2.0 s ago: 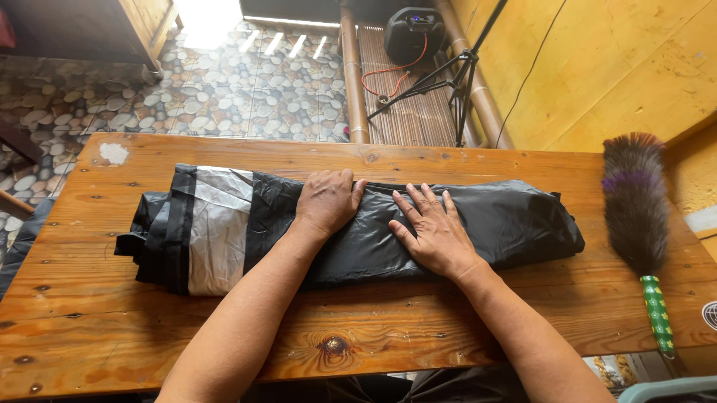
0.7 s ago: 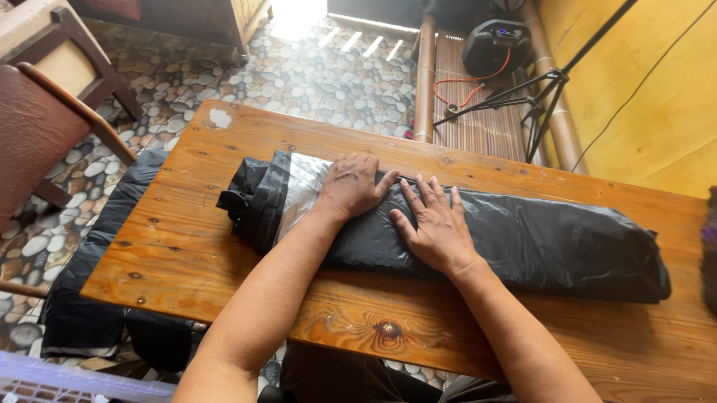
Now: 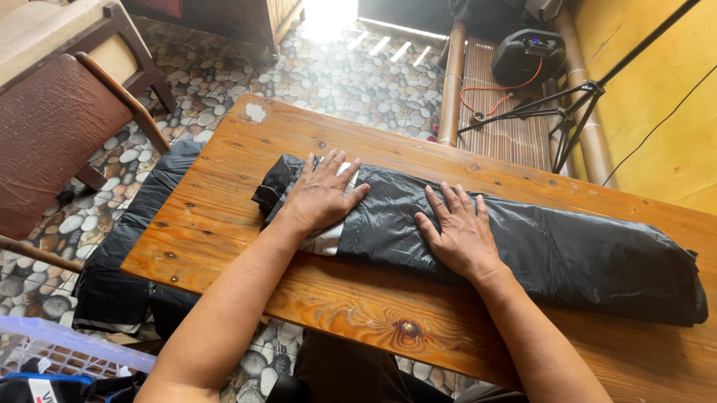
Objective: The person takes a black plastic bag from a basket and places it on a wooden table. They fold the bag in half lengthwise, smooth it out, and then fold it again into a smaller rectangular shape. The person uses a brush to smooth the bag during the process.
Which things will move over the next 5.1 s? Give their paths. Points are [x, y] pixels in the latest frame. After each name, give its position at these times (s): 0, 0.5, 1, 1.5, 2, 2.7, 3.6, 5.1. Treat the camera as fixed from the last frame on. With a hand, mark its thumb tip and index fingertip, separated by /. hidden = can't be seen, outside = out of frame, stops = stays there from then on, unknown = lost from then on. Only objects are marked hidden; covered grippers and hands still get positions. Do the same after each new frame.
black plastic bag with silver stripe: [476, 241] [468, 242] [466, 238] [467, 238] [480, 234] [477, 233] [472, 233] [491, 240]
left hand: [370, 186]/[359, 163] [367, 184]/[358, 163] [332, 151]/[330, 129] [292, 192]/[261, 185] [264, 208]/[286, 194] [280, 208]/[276, 199] [286, 195]/[241, 194] [345, 234]/[310, 172]
right hand: [416, 216]/[427, 190] [370, 205]/[371, 173] [345, 210]/[350, 182] [345, 210]/[350, 183] [346, 210]/[350, 183] [346, 210]/[349, 182] [346, 209]/[350, 182] [351, 214]/[352, 186]

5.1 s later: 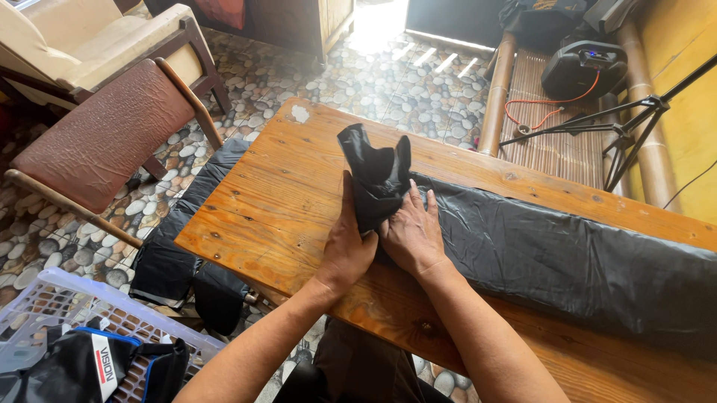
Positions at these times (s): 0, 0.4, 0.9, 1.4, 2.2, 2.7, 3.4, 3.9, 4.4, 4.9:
black plastic bag with silver stripe: [521, 252] [537, 258] [549, 260] [547, 263] [553, 264] [553, 262] [558, 265] [564, 265] stops
left hand: [374, 233]/[346, 172] [373, 236]/[393, 189] [382, 243]/[413, 213] [415, 207]/[390, 156] [432, 232]/[423, 197] [429, 230]/[422, 186] [388, 203]/[376, 185] [404, 221]/[382, 204] [412, 226]/[384, 197] [436, 216]/[413, 201]
right hand: [382, 216]/[385, 190] [406, 194]/[413, 179] [420, 177]/[431, 162] [429, 183]/[433, 170] [424, 199]/[430, 173] [418, 245]/[428, 204] [414, 248]/[416, 212] [418, 246]/[422, 208] [419, 242]/[425, 204] [423, 237]/[431, 199]

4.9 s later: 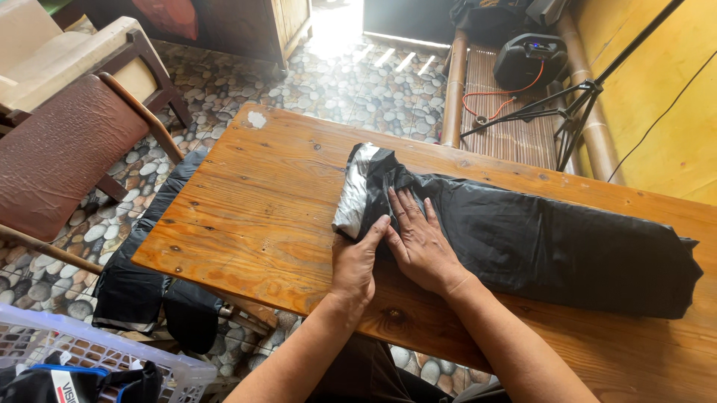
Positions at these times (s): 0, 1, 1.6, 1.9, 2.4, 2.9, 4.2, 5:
black plastic bag with silver stripe: [513, 237] [517, 239] [532, 244] [533, 243] [528, 239] [524, 235] [529, 233] [514, 234]
left hand: [392, 207]/[371, 195] [383, 222]/[362, 204] [422, 246]/[412, 195] [405, 240]/[419, 204] [413, 242]/[424, 209] [432, 249]/[442, 218] [469, 230]/[455, 191] [471, 224]/[472, 186]
right hand: [383, 229]/[389, 191] [398, 198]/[403, 177] [434, 163]/[417, 173] [434, 167]/[423, 178] [470, 229]/[466, 200] [479, 199]/[473, 182] [466, 199]/[468, 171] [564, 212]/[576, 220]

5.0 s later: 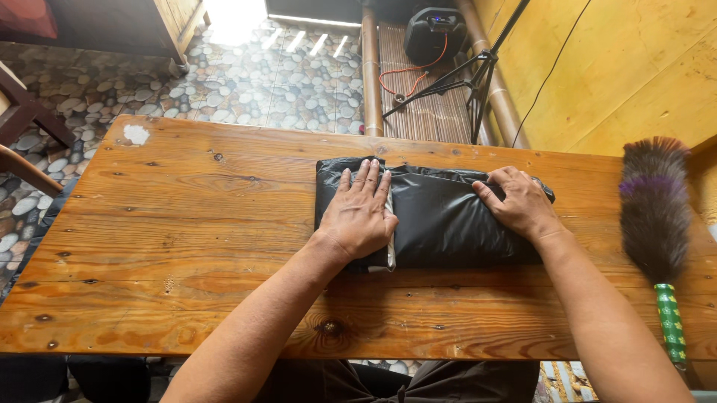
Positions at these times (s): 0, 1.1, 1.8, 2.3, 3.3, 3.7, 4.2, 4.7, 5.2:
feather duster with green handle: [655, 224] [655, 224] [655, 224] [655, 224] [655, 224] [659, 221] [466, 233] [648, 213] [651, 219]
left hand: [391, 215]/[388, 175] [409, 217]/[386, 179] [424, 220]/[423, 186] [424, 219]/[420, 186] [435, 227]/[421, 185] [433, 227]/[422, 184] [427, 226]/[414, 190] [433, 228]/[422, 184] [435, 226]/[422, 185]
right hand: [476, 185]/[487, 190] [475, 188]/[488, 170] [492, 173]/[502, 181] [492, 175]/[497, 173] [550, 181]/[558, 169] [642, 266]/[666, 270] [519, 324]/[513, 274] [647, 262]/[640, 246] [478, 197]/[487, 173]

